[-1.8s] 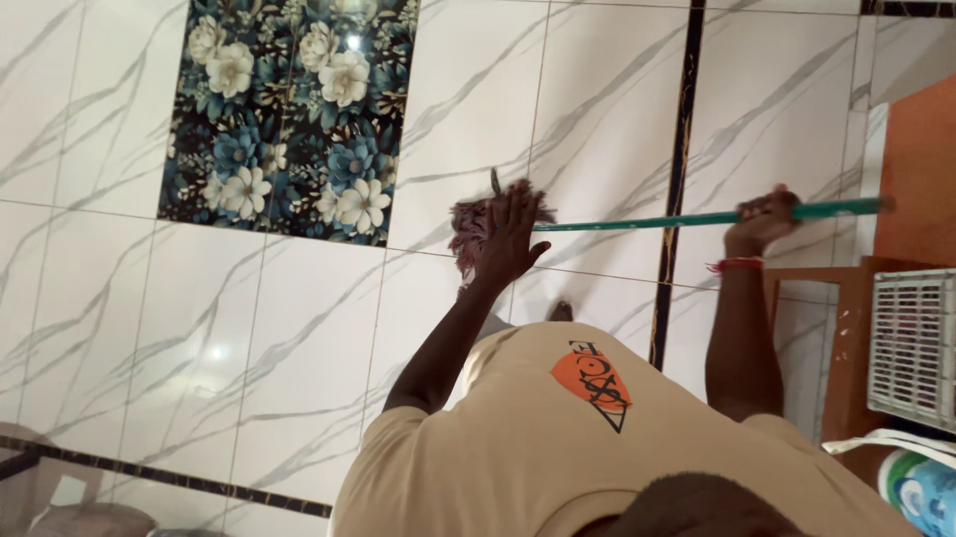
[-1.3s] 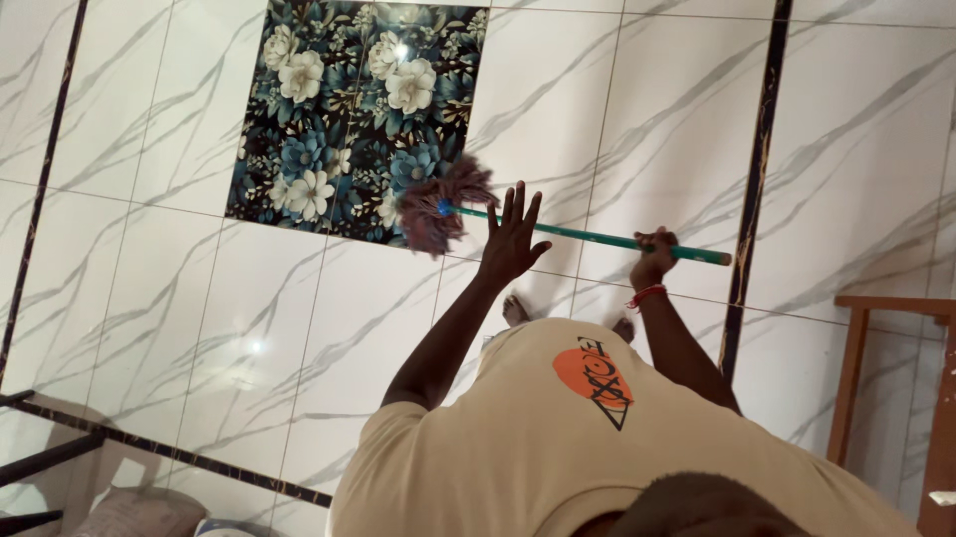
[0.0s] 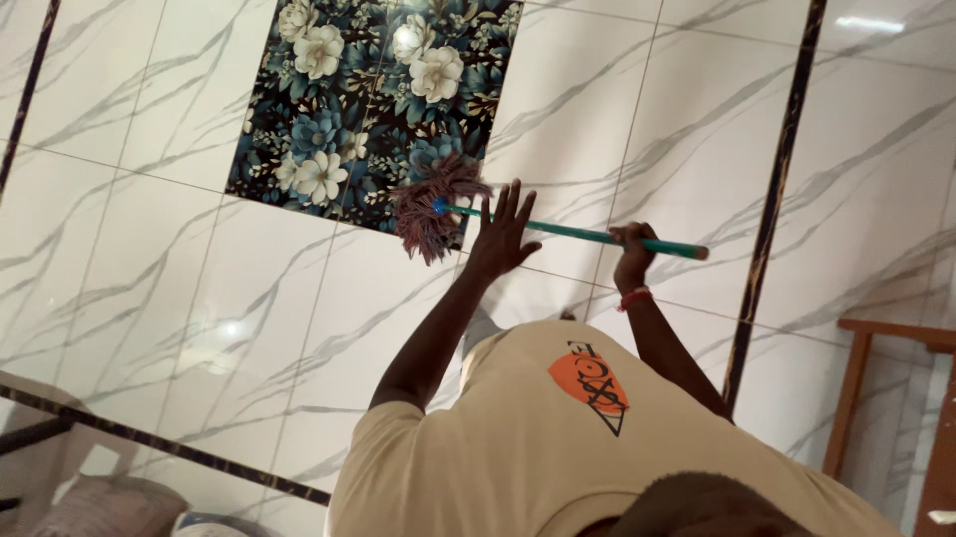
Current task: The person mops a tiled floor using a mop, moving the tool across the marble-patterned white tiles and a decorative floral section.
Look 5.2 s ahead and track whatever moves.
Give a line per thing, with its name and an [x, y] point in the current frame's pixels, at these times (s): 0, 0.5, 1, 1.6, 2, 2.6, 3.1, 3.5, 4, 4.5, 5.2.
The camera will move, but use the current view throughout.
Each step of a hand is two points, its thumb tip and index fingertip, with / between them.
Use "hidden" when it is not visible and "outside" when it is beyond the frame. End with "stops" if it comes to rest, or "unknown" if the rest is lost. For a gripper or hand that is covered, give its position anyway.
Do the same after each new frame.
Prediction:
string mop with green handle: [545, 227] [509, 209] [495, 208] [426, 174] [410, 173] [398, 163] [265, 136] [309, 121] [311, 135] [178, 112] [124, 87]
left hand: [541, 246]/[531, 191] [505, 227]/[500, 169] [464, 214]/[454, 153] [423, 194]/[403, 135] [398, 182]/[382, 122] [373, 178]/[352, 115] [305, 155]/[279, 92] [265, 143]/[240, 80] [254, 140]/[229, 74] [219, 129]/[194, 64] [113, 114]/[92, 57]
right hand: [629, 222]/[630, 231] [570, 199]/[570, 207] [579, 198]/[572, 212] [469, 160]/[472, 175] [470, 152]/[471, 161] [471, 139]/[472, 157] [341, 116]/[339, 127] [393, 88]/[397, 86] [392, 100]/[394, 102] [257, 109]/[252, 112] [178, 59]/[176, 70]

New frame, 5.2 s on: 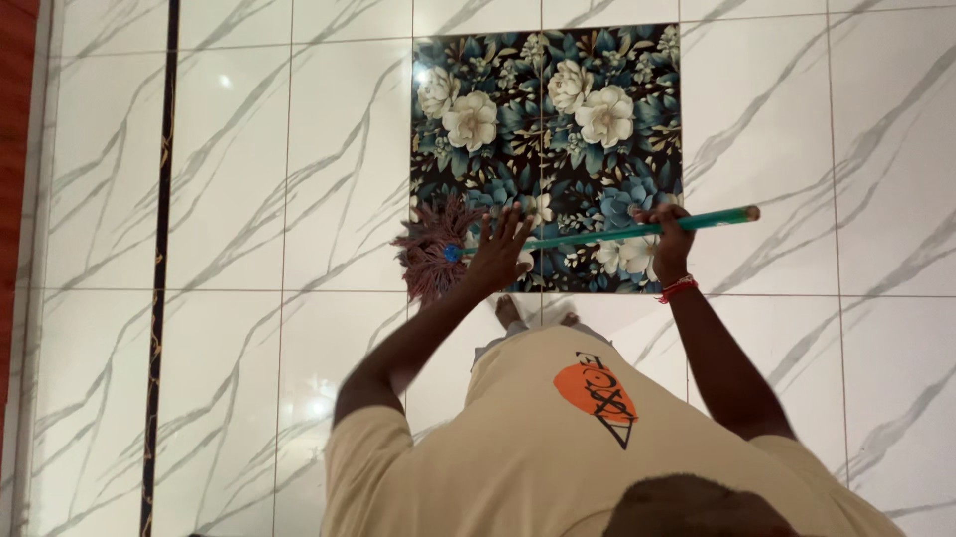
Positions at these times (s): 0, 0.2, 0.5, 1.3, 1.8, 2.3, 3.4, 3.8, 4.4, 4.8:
string mop with green handle: [565, 240] [523, 238] [490, 249] [422, 231] [423, 231] [283, 239] [258, 231] [238, 223] [160, 228] [159, 238]
left hand: [530, 266]/[530, 217] [501, 263]/[504, 216] [492, 258]/[471, 214] [416, 239]/[391, 183] [374, 238]/[348, 184] [333, 237]/[303, 182] [208, 239]/[173, 184] [182, 242]/[139, 188] [124, 245]/[84, 190] [95, 246]/[50, 190]
right hand: [660, 205]/[655, 217] [604, 212]/[599, 221] [557, 235]/[554, 241] [488, 207]/[486, 214] [504, 204]/[503, 210] [373, 223]/[372, 227] [332, 200]/[331, 205] [313, 191]/[313, 197] [216, 203]/[226, 207] [228, 204]/[233, 208]

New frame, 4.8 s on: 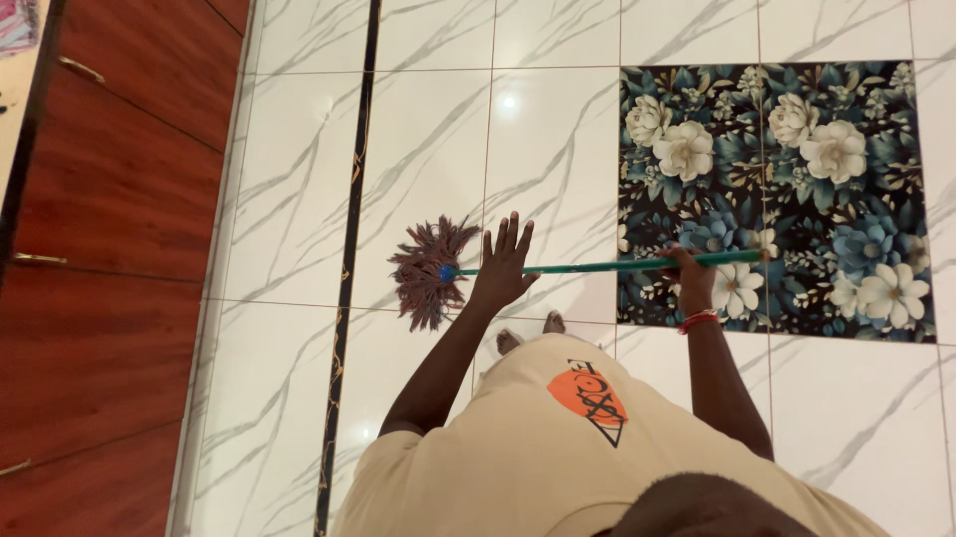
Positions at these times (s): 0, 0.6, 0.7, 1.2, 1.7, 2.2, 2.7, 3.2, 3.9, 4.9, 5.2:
string mop with green handle: [565, 268] [488, 260] [485, 259] [428, 266] [325, 272] [414, 260] [301, 255] [263, 263] [143, 274] [8, 265] [90, 257]
left hand: [539, 276]/[530, 221] [494, 268]/[480, 214] [486, 267]/[471, 214] [413, 274]/[400, 221] [373, 271]/[351, 216] [351, 282]/[327, 229] [269, 283]/[238, 231] [198, 291]/[165, 241] [170, 275]/[133, 226] [35, 224]/[27, 245] [52, 211]/[48, 226]
right hand: [674, 241]/[670, 244] [564, 238]/[564, 242] [570, 232]/[572, 233] [508, 238]/[510, 242] [433, 244]/[434, 244] [511, 229]/[513, 230] [368, 223]/[373, 225] [329, 224]/[335, 225] [218, 249]/[224, 246] [144, 288]/[151, 241] [189, 292]/[206, 249]

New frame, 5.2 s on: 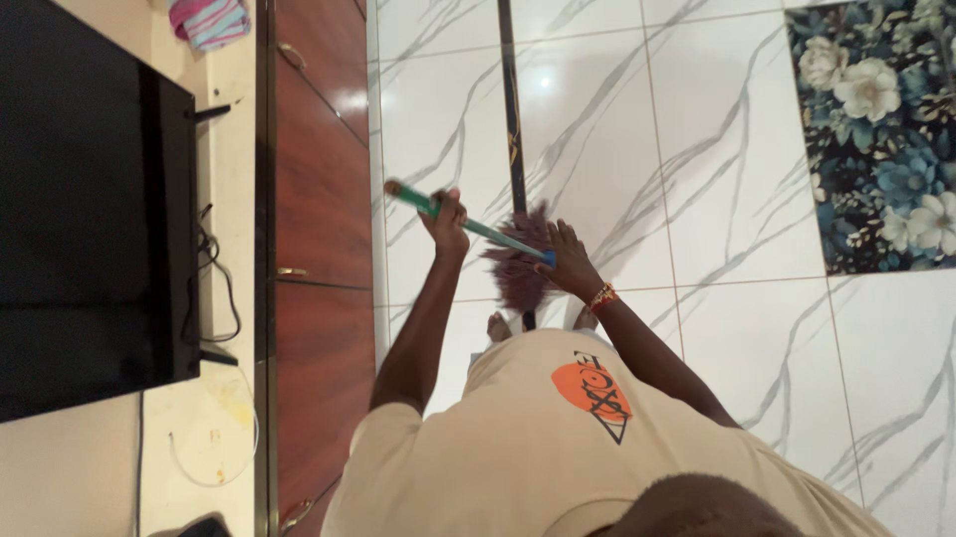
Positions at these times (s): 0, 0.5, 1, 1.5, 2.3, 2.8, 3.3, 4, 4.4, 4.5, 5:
string mop with green handle: [496, 236] [536, 245] [485, 230] [508, 232] [589, 233] [722, 226] [690, 205] [685, 215] [794, 216] [837, 217] [794, 210]
left hand: [455, 192]/[449, 208] [472, 211]/[471, 220] [465, 188]/[460, 192] [462, 187]/[455, 206] [504, 201]/[510, 221] [656, 202]/[658, 215] [632, 152]/[632, 170] [590, 176]/[596, 199] [722, 180]/[724, 192] [759, 186]/[763, 199] [686, 168]/[702, 159]
right hand: [537, 269]/[552, 223] [582, 269]/[596, 225] [609, 280]/[633, 242] [612, 296]/[635, 254] [692, 266]/[713, 217] [720, 263]/[742, 215] [794, 249]/[816, 202] [826, 249]/[849, 199] [831, 232]/[861, 181] [837, 230]/[865, 179] [875, 222]/[906, 172]

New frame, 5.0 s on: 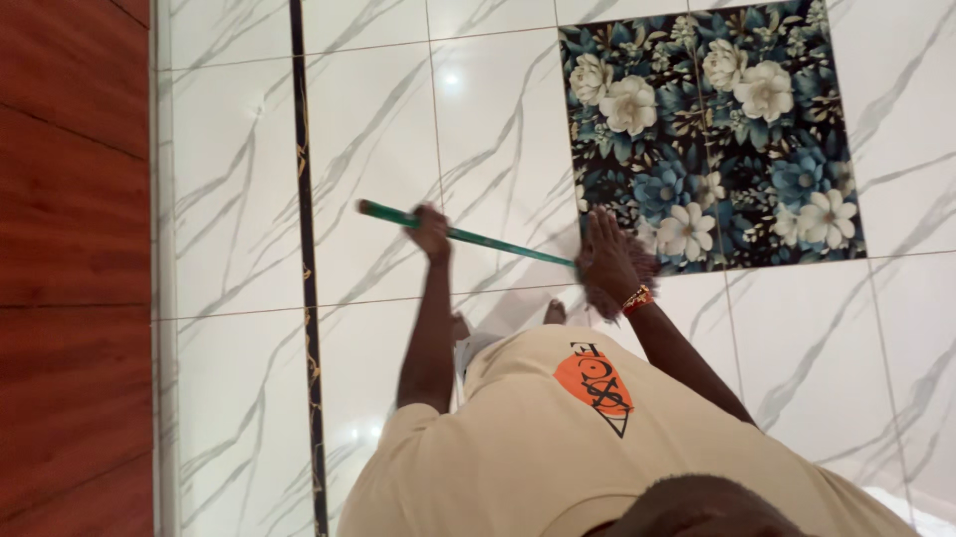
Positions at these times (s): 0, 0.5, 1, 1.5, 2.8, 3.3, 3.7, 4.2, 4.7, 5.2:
string mop with green handle: [508, 248] [498, 250] [612, 255] [524, 250] [630, 228] [775, 224] [737, 232] [890, 221] [884, 209] [840, 198]
left hand: [398, 210]/[412, 201] [392, 225]/[401, 240] [537, 230]/[540, 244] [419, 223]/[427, 236] [533, 200]/[540, 216] [680, 196]/[686, 201] [652, 190]/[654, 211] [808, 179]/[804, 193] [779, 176]/[785, 184] [748, 172]/[756, 192]
right hand: [576, 259]/[594, 212] [584, 256]/[598, 206] [621, 251]/[645, 203] [669, 239]/[694, 194] [723, 242]/[755, 193] [811, 227]/[844, 179] [826, 241]/[864, 187] [913, 223]/outside outside outside

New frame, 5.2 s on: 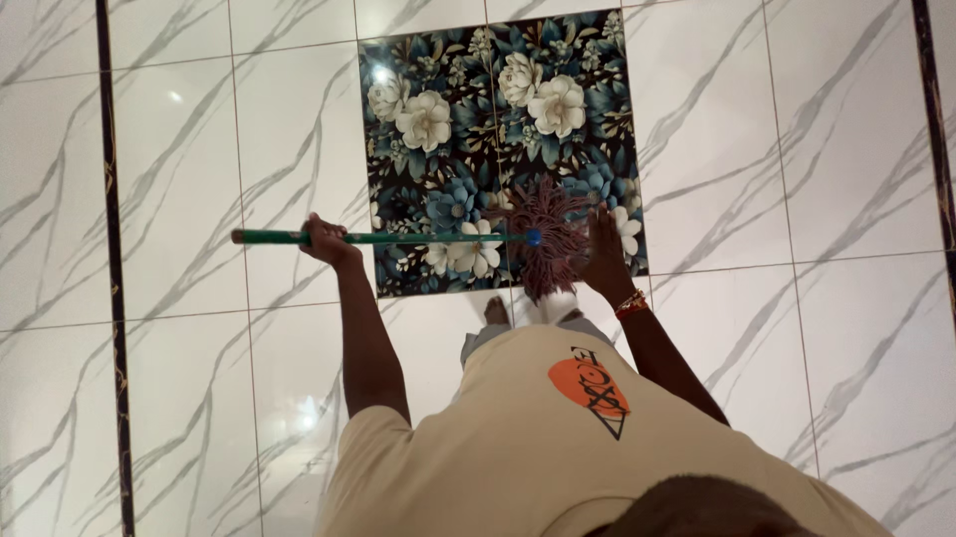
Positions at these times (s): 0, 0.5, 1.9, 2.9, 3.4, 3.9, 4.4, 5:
string mop with green handle: [426, 237] [628, 230] [799, 240] [839, 226] [938, 229] [832, 242] [947, 222] outside
left hand: [310, 213]/[319, 233] [542, 207]/[543, 212] [706, 216]/[713, 228] [749, 204]/[757, 217] [851, 202]/[852, 208] [738, 216]/[744, 233] [855, 193]/[852, 202] [904, 173]/[910, 181]
right hand: [569, 260]/[593, 212] [662, 246]/[691, 196] [826, 241]/[865, 190] [937, 245]/outside outside outside outside outside

